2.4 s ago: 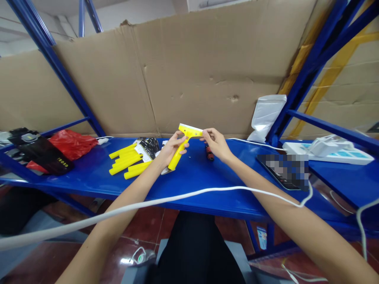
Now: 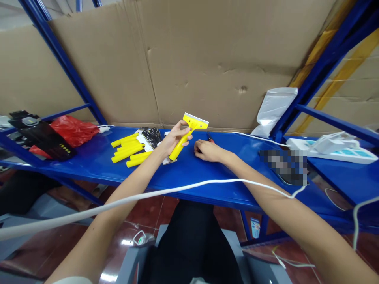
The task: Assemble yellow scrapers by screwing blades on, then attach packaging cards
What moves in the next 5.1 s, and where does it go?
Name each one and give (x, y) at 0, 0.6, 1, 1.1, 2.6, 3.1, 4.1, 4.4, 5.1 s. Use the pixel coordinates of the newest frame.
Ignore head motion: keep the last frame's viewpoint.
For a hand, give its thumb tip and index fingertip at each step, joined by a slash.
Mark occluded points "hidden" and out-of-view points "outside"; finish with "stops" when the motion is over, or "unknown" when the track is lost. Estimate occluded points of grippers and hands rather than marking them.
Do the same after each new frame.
yellow scraper: (185, 136) (186, 137) (184, 135) (184, 135) (189, 149) stops
left hand: (192, 131)/(187, 124) (192, 130)/(186, 124) (190, 128)/(184, 123) (189, 128)/(183, 123) (201, 141)/(198, 137) (201, 142)/(198, 137) stops
right hand: (196, 152)/(196, 152) (197, 151)/(198, 153) (199, 149)/(198, 148) (200, 149)/(199, 148) (200, 135)/(200, 134) (199, 136)/(202, 136) (200, 139)/(195, 137) stops

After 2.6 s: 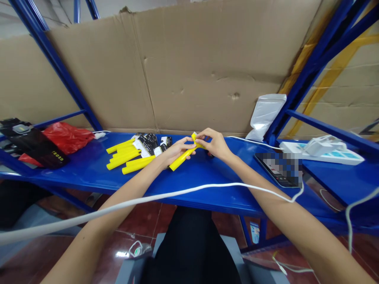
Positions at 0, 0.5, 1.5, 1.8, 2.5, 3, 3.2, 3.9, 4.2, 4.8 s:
yellow scraper: (186, 154) (187, 154) (186, 154) (186, 155) (186, 154) (183, 145) (180, 142) stops
red and black screwdriver: (210, 153) (210, 153) (210, 153) (210, 153) (210, 153) (210, 153) (209, 148) (208, 135) (220, 115) (252, 108)
left hand: (198, 146)/(194, 142) (198, 146)/(195, 142) (196, 147)/(195, 141) (195, 146)/(195, 142) (195, 146)/(194, 142) (190, 137)/(185, 133) (186, 134)/(180, 128) (181, 133)/(175, 127) (179, 131)/(174, 126) (183, 132)/(177, 128)
right hand: (196, 140)/(196, 139) (196, 141)/(198, 140) (196, 143)/(192, 141) (199, 143)/(191, 142) (197, 144)/(189, 141) (206, 131)/(205, 127) (205, 147)/(210, 146) (204, 140)/(203, 137) (212, 126)/(213, 121) (232, 126)/(246, 122)

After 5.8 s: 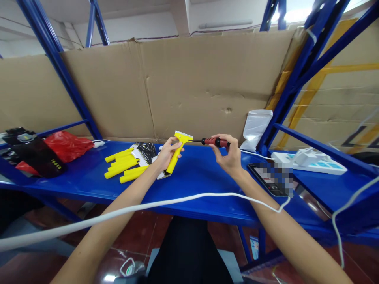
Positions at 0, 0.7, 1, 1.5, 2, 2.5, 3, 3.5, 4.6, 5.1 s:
yellow scraper: (177, 152) (177, 152) (177, 152) (178, 153) (178, 154) (178, 153) (178, 154) (178, 154) (180, 160) (185, 166)
left hand: (184, 144)/(177, 140) (184, 145)/(178, 140) (184, 145)/(178, 141) (185, 144)/(178, 141) (185, 145)/(178, 142) (184, 145)/(178, 142) (185, 146)/(179, 143) (185, 146)/(179, 143) (189, 151)/(184, 147) (192, 158)/(190, 155)
right hand: (210, 145)/(219, 138) (210, 144)/(219, 137) (211, 143)/(220, 136) (210, 143)/(218, 137) (209, 143)/(218, 138) (212, 144)/(219, 132) (211, 144)/(218, 133) (211, 144)/(218, 134) (210, 144)/(220, 132) (210, 145)/(219, 127)

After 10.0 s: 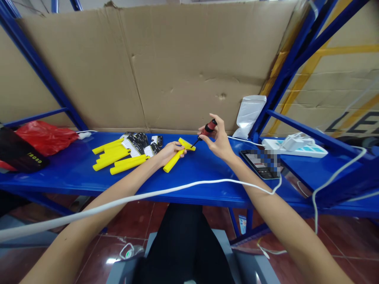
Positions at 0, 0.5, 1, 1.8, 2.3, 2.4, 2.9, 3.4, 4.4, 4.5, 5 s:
red and black screwdriver: (207, 129) (206, 129) (206, 129) (207, 131) (226, 122) (225, 122) (212, 129) (211, 130) (208, 132) (207, 131) (200, 125)
right hand: (199, 137)/(209, 115) (199, 136)/(208, 115) (198, 136)/(209, 118) (198, 135)/(211, 119) (223, 118)/(240, 117) (222, 119)/(239, 119) (203, 130)/(223, 125) (201, 131)/(221, 126) (201, 134)/(214, 122) (201, 135)/(211, 122) (192, 126)/(201, 113)

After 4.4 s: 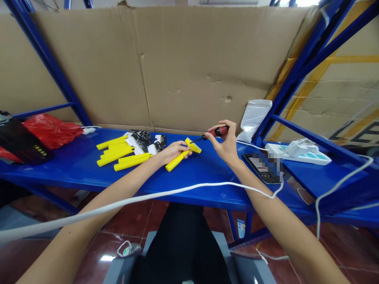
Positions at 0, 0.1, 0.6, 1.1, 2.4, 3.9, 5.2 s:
red and black screwdriver: (213, 133) (212, 132) (205, 126) stops
right hand: (205, 135)/(220, 124) (206, 136)/(217, 123) (197, 127)/(207, 114) (199, 132)/(209, 118) (200, 132)/(212, 114) (200, 132)/(212, 114) (201, 132)/(216, 108)

